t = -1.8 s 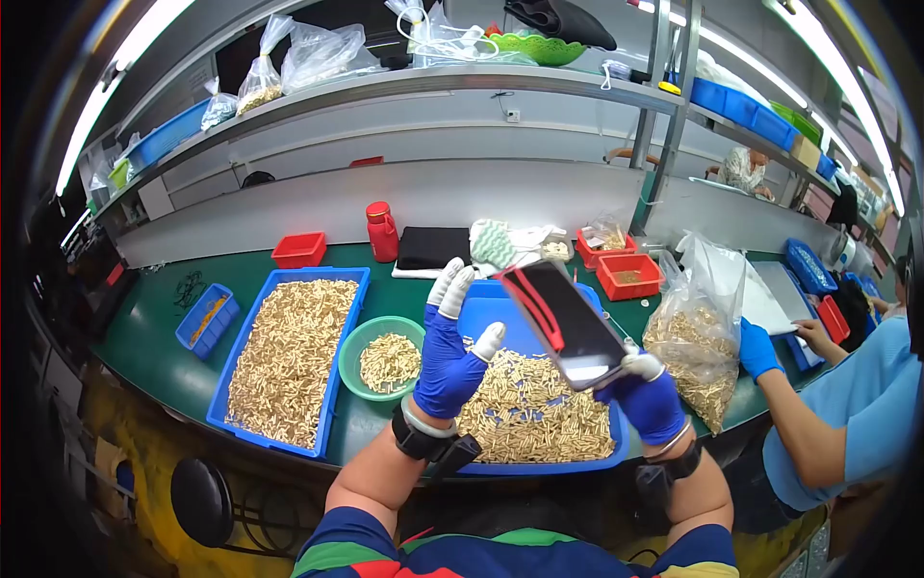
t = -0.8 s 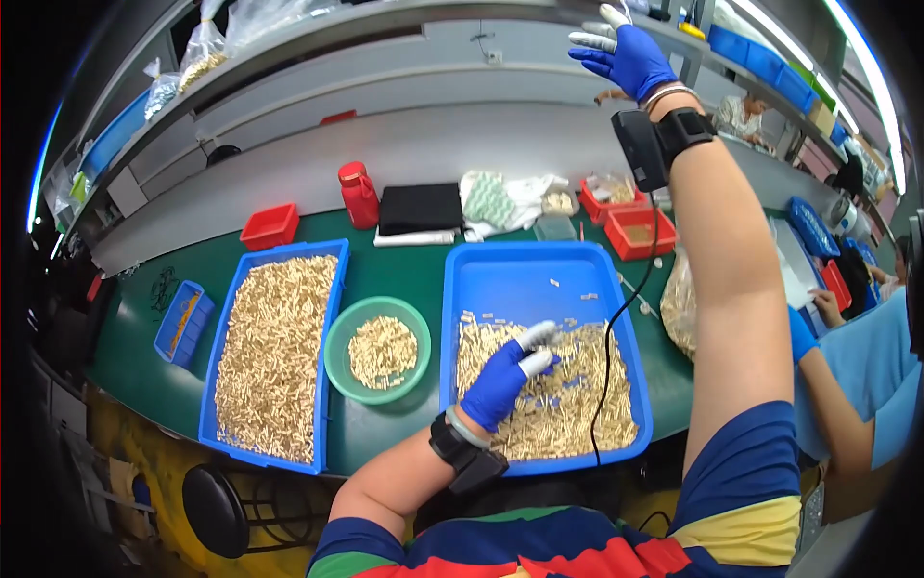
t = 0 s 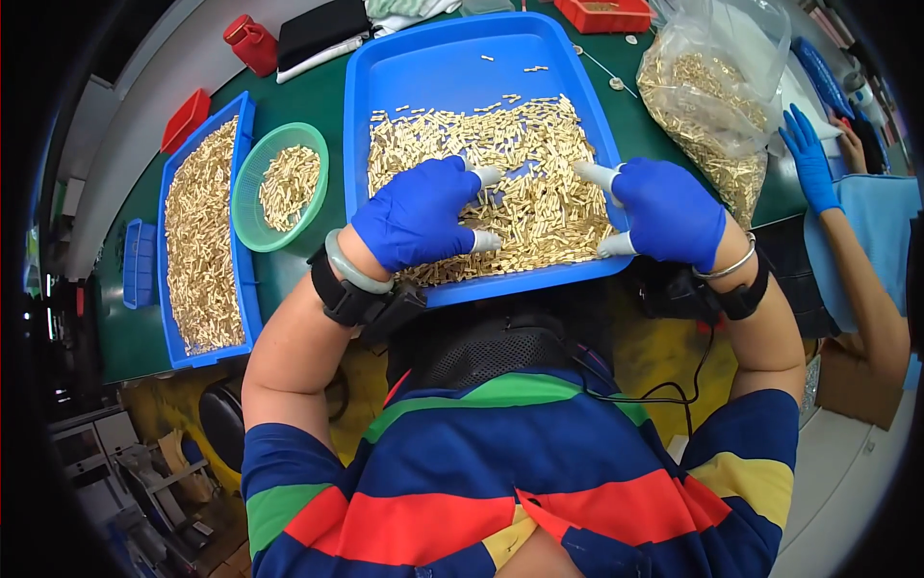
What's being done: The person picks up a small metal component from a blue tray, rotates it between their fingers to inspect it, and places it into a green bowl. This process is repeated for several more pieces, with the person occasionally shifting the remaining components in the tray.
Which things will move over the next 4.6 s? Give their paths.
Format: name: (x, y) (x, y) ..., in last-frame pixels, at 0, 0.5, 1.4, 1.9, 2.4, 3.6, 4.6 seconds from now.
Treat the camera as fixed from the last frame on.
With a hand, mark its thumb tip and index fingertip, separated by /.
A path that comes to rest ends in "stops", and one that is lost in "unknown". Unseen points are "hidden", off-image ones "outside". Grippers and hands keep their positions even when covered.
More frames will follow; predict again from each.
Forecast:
bunch of small brass pins: hidden hidden hidden (503, 172) (469, 110) (452, 129) (458, 130)
left hand: (495, 239)/(498, 178) (501, 243)/(506, 180) (490, 202)/(487, 197) (492, 190)/(489, 182) (468, 125)/(479, 100) (466, 141)/(483, 156) (462, 135)/(482, 153)
right hand: (613, 244)/(588, 170) (542, 236)/(525, 179) (528, 232)/(533, 205) (537, 198)/(529, 161) (486, 128)/(473, 120) (492, 142)/(465, 124) (492, 147)/(463, 122)

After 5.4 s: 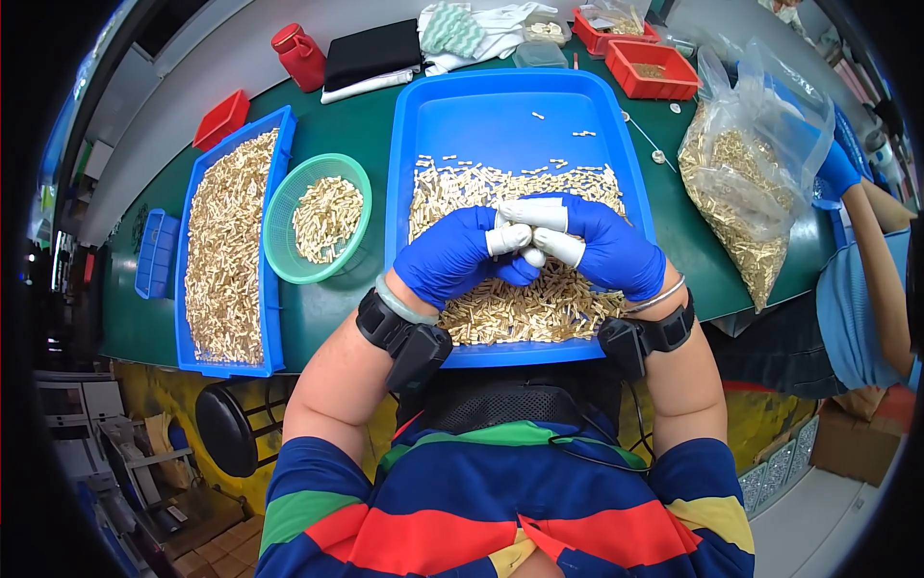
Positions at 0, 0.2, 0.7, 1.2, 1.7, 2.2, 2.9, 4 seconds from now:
bunch of small brass pins: (510, 220) (506, 208) (511, 212) (507, 222) (520, 228) (533, 235) (550, 213) (522, 222)
left hand: (524, 229)/(540, 241) (519, 219)/(534, 234) (526, 220)/(544, 225) (528, 234)/(551, 233) (535, 239)/(554, 232) (537, 251)/(550, 236) (521, 209)/(522, 171) (533, 235)/(547, 213)
right hand: (546, 240)/(511, 209) (542, 234)/(510, 205) (529, 243)/(509, 197) (530, 250)/(508, 210) (532, 251)/(508, 214) (537, 249)/(519, 183) (539, 228)/(536, 189) (561, 193)/(540, 193)

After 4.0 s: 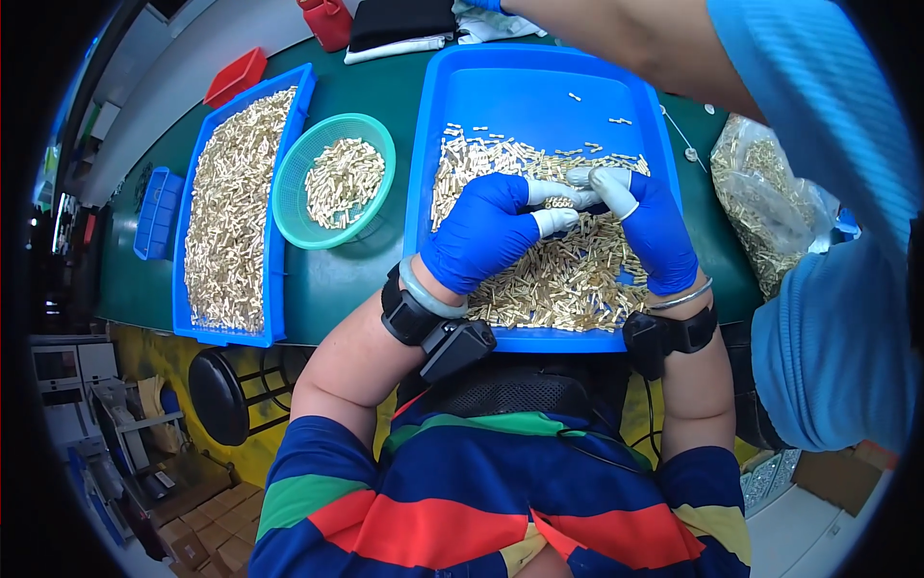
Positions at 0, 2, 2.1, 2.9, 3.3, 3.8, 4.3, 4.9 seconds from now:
bunch of small brass pins: hidden (563, 170) (562, 170) (557, 183) (551, 188) (550, 186) hidden hidden
left hand: (568, 219)/(584, 198) (567, 187)/(581, 201) (566, 187)/(580, 201) (559, 195)/(576, 208) stops
right hand: (600, 179)/(577, 177) (584, 196)/(570, 163) (583, 197)/(570, 164) (580, 199)/(565, 167) (580, 210)/(559, 173) (569, 214)/(549, 174) (568, 224)/(553, 176) (568, 235)/(556, 186)

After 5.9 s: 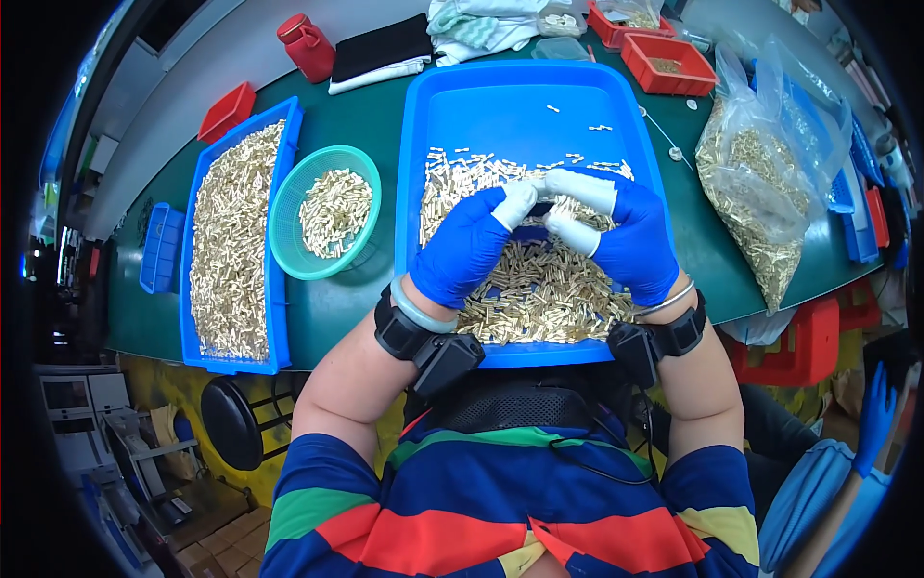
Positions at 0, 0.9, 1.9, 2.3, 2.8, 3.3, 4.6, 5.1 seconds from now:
bunch of small brass pins: hidden hidden hidden (537, 224) (542, 178) (538, 190) (528, 205) (528, 195)
left hand: (544, 214)/(561, 200) (553, 232)/(563, 212) (505, 269)/(518, 245) (533, 238)/(530, 227) (545, 192)/(556, 190) (540, 203)/(555, 219) (542, 221)/(553, 240) (540, 210)/(553, 223)
right hand: (554, 229)/(548, 193) (587, 179)/(563, 180) (585, 177)/(558, 175) (581, 181)/(558, 174) (561, 208)/(547, 193) (563, 213)/(553, 186) (559, 223)/(537, 194) (556, 221)/(534, 192)

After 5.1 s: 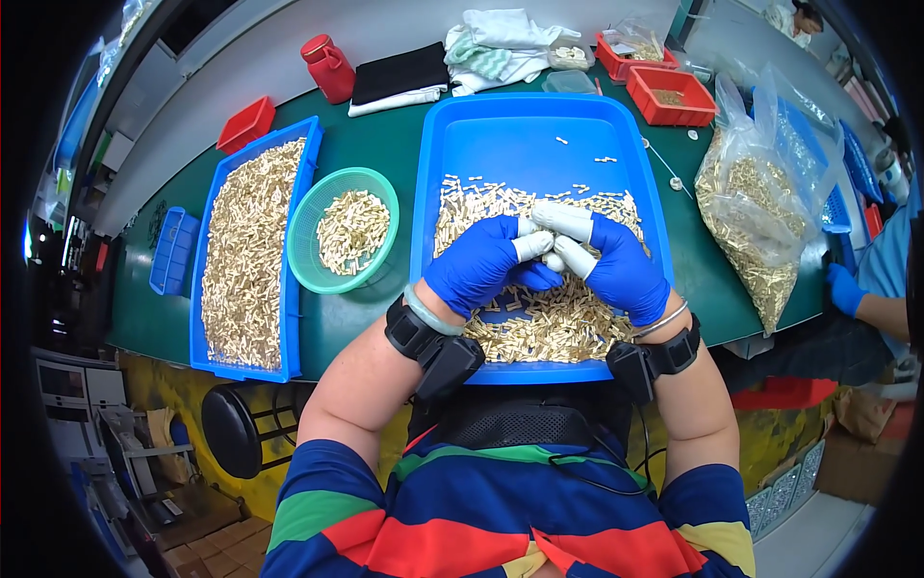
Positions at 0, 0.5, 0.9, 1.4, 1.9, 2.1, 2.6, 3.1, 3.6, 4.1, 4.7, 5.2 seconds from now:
bunch of small brass pins: (536, 224) (535, 227) (541, 237) (548, 250) (569, 244) (562, 244) (546, 244) (379, 188) hidden hidden hidden hidden
left hand: (547, 238)/(558, 251) (546, 237)/(568, 244) (557, 255)/(579, 258) (556, 263)/(569, 253) (556, 242)/(565, 202) (565, 270)/(587, 241) (554, 258)/(567, 239) (402, 204)/(403, 177) (540, 267)/(554, 241) (546, 233)/(548, 225) (553, 226)/(564, 224) (553, 225)/(567, 242)
right hand: (561, 248)/(541, 221) (553, 263)/(541, 224) (558, 273)/(537, 227) (559, 268)/(537, 226) (564, 256)/(555, 233) (559, 263)/(543, 256) (596, 201)/(570, 200) (596, 198)/(570, 197) (602, 197)/(575, 195) (595, 199)/(572, 196) (568, 231)/(560, 217) (569, 233)/(555, 202)

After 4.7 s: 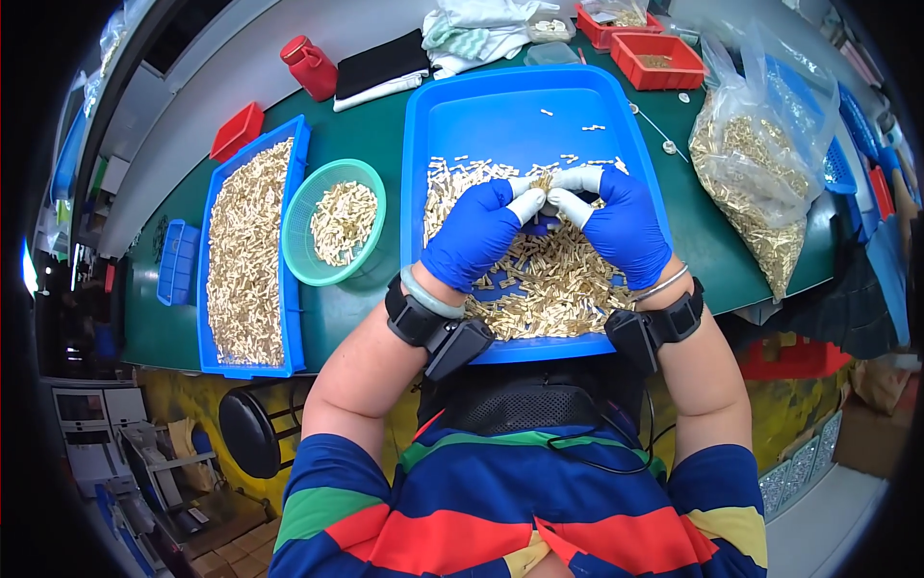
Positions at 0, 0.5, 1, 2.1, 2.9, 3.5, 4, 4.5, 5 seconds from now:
bunch of small brass pins: (543, 182) (542, 189) (547, 204) (543, 183) (529, 189) (523, 186) (524, 188) (525, 199) hidden
left hand: (540, 198)/(552, 195) (539, 196)/(556, 213) (556, 209)/(569, 232) (551, 183)/(567, 198) (540, 197)/(554, 215) (533, 196)/(550, 208) (529, 196)/(553, 203) (543, 208)/(564, 211) (543, 222)/(564, 222)
right hand: (556, 202)/(547, 188) (558, 203)/(540, 174) (573, 217)/(553, 194) (571, 187)/(555, 165) (555, 199)/(534, 178) (551, 211)/(529, 175) (549, 210)/(529, 177) (547, 227)/(527, 184) (549, 234)/(525, 195)

